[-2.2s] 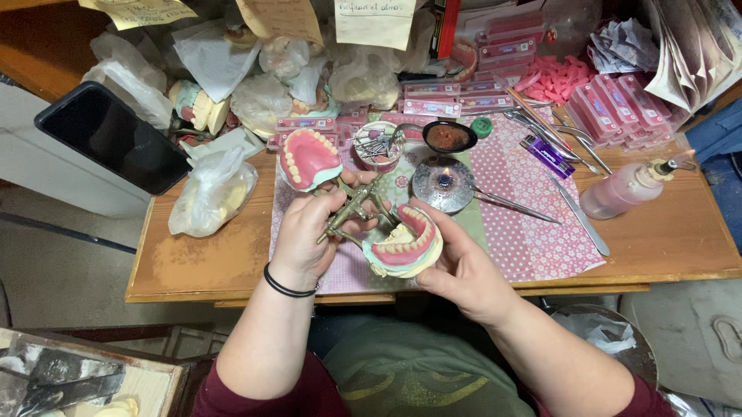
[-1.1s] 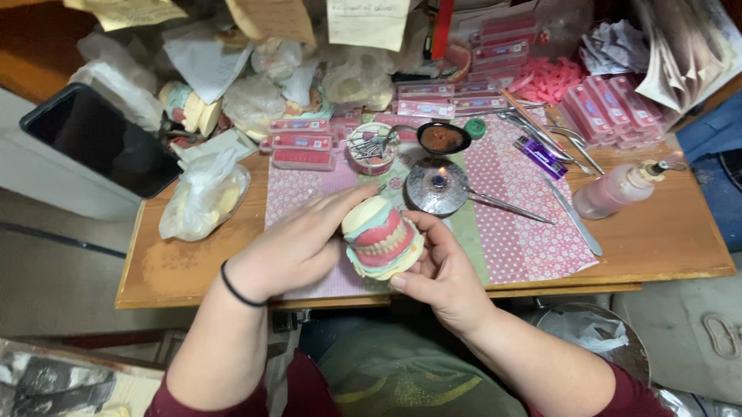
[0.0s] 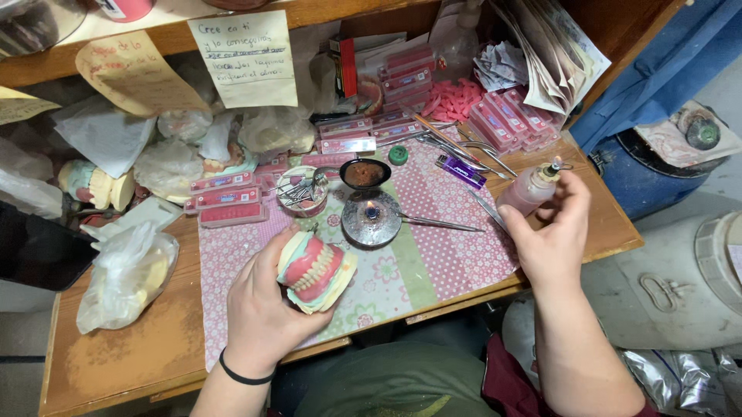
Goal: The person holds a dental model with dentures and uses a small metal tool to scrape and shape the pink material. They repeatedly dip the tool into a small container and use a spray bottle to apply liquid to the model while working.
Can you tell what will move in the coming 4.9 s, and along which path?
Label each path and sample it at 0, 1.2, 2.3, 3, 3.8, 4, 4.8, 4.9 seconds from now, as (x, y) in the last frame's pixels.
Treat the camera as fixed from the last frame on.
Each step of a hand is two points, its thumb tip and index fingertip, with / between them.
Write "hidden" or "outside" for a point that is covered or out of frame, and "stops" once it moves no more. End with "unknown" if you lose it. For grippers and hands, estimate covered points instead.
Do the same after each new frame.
pink bottle with brass nozzle: (530, 190) (561, 187) stops
thin metal wax carving tool: hidden hidden hidden (499, 224) (476, 263) (463, 298) (439, 260) (428, 266)
right hand: (503, 211)/(559, 173) (494, 167)/(496, 163) (488, 155)/(488, 147) (487, 238)/(479, 203) (463, 260)/(457, 253) (444, 293)/(443, 288) (392, 264)/(391, 252) (383, 274)/(394, 263)

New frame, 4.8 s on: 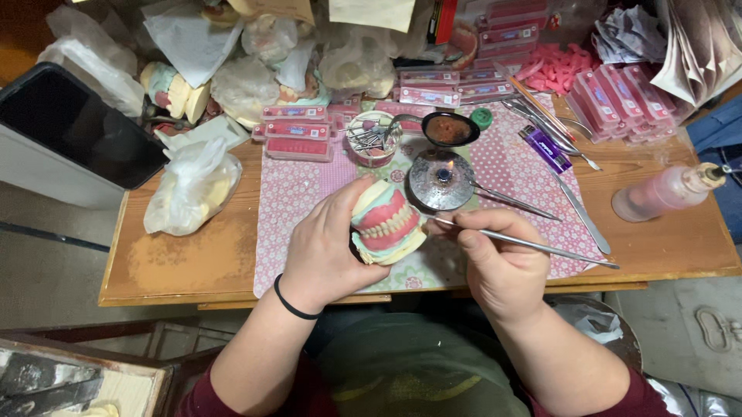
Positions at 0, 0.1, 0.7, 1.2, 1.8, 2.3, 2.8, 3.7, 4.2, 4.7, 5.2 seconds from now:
thin metal wax carving tool: (522, 242) (506, 245) (504, 273) (497, 278) (506, 268) (509, 260) (507, 263) (493, 279) (494, 273) (503, 259) (505, 247)
left hand: (393, 260)/(370, 181) (383, 264)/(371, 183) (400, 267)/(373, 190) (397, 261)/(373, 188) (401, 265)/(376, 187) (403, 268)/(378, 187) (402, 266)/(379, 186) (406, 262)/(380, 183) (405, 263)/(379, 183) (401, 269)/(378, 185) (400, 273)/(378, 186)
right hand: (466, 235)/(465, 222) (452, 243)/(467, 234) (441, 251)/(463, 254) (433, 247)/(449, 251) (439, 245)/(459, 246) (441, 244)/(462, 242) (440, 244)/(460, 245) (429, 248)/(444, 249) (431, 247)/(446, 248) (436, 240)/(455, 243) (437, 240)/(458, 237)

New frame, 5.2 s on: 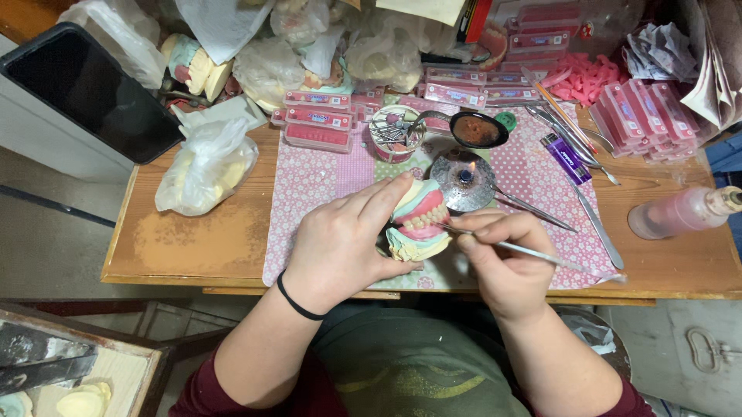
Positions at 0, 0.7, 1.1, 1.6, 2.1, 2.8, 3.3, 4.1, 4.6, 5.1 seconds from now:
thin metal wax carving tool: (533, 253) (607, 111) (600, 118) (523, 277) (509, 292) (521, 282) (518, 286) (502, 291) (503, 292) (497, 298)
right hand: (462, 240)/(485, 239) (528, 120)/(542, 119) (535, 117)/(549, 117) (459, 253)/(468, 247) (447, 249)/(459, 253) (454, 247)/(463, 250) (446, 250)/(457, 252) (440, 255)/(455, 259) (440, 254)/(450, 260) (428, 259)/(441, 262)

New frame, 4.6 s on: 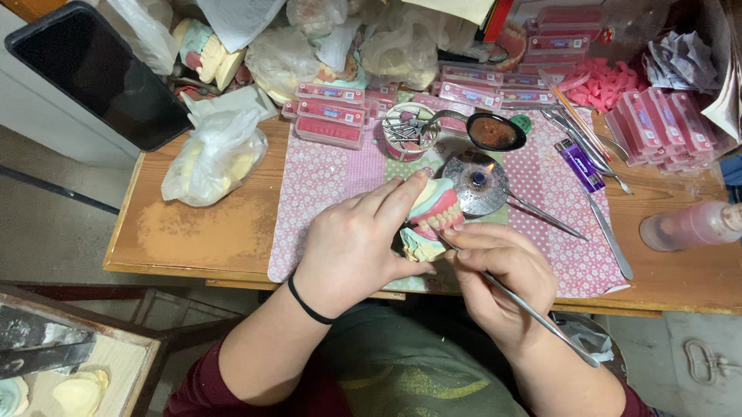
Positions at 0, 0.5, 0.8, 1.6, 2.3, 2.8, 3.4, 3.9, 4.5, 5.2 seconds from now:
thin metal wax carving tool: (516, 298) (510, 304) (491, 314) (641, 170) (638, 114) (594, 249) (510, 296) (500, 299) (500, 299) (516, 288)
left hand: (430, 278)/(421, 176) (433, 272)/(420, 178) (425, 264)/(418, 179) (424, 274)/(419, 179) (426, 273)/(420, 180) (435, 274)/(420, 175) (426, 260)/(418, 173) (418, 266)/(419, 174) stops
right hand: (452, 257)/(462, 262) (440, 260)/(453, 264) (435, 264)/(442, 264) (552, 150)/(574, 148) (550, 119)/(565, 126) (499, 225)/(509, 221) (445, 249)/(464, 251) (440, 250)/(456, 255) (437, 253)/(454, 254) (451, 248)/(461, 251)

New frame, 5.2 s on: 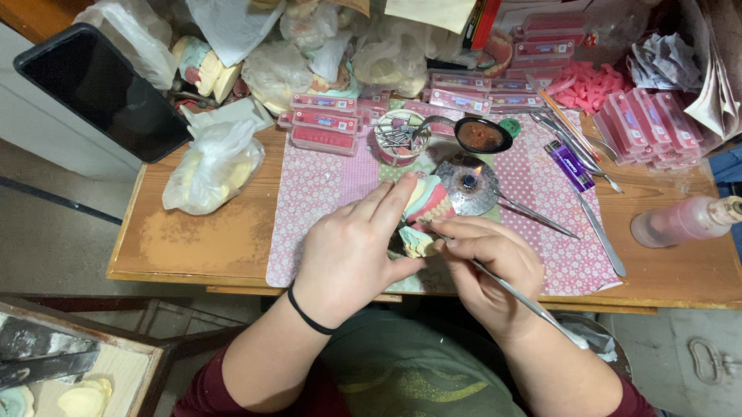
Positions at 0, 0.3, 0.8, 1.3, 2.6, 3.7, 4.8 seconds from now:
thin metal wax carving tool: (504, 285) (500, 286) (515, 274) (514, 276) (516, 276) (532, 265) (543, 245)
right hand: (441, 248)/(451, 251) (443, 247)/(450, 251) (450, 239)/(457, 244) (445, 236)/(457, 241) (451, 236)/(460, 244) (455, 231)/(471, 232) (469, 224)/(487, 227)

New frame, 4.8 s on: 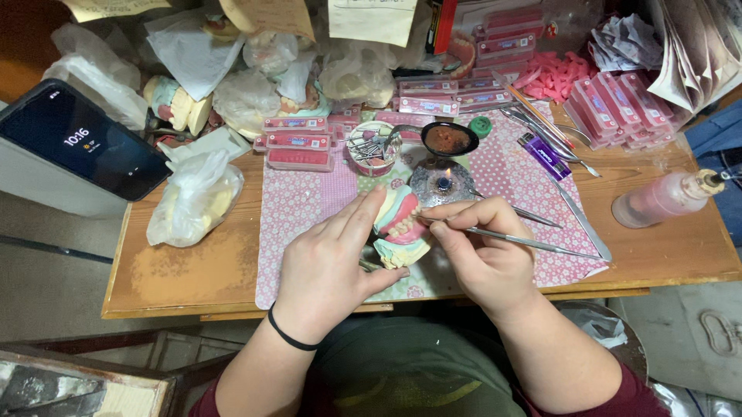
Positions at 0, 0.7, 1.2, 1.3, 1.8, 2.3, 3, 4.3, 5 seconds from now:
thin metal wax carving tool: (512, 240) (509, 236) (510, 239) (510, 237) (517, 230) (518, 237) (509, 241) (555, 121) (558, 96)
right hand: (440, 227)/(456, 228) (439, 232)/(455, 232) (437, 227)/(451, 229) (439, 227)/(453, 229) (441, 223)/(458, 222) (443, 229)/(459, 228) (433, 230)/(446, 231) (488, 137)/(506, 125) (497, 122)/(515, 117)

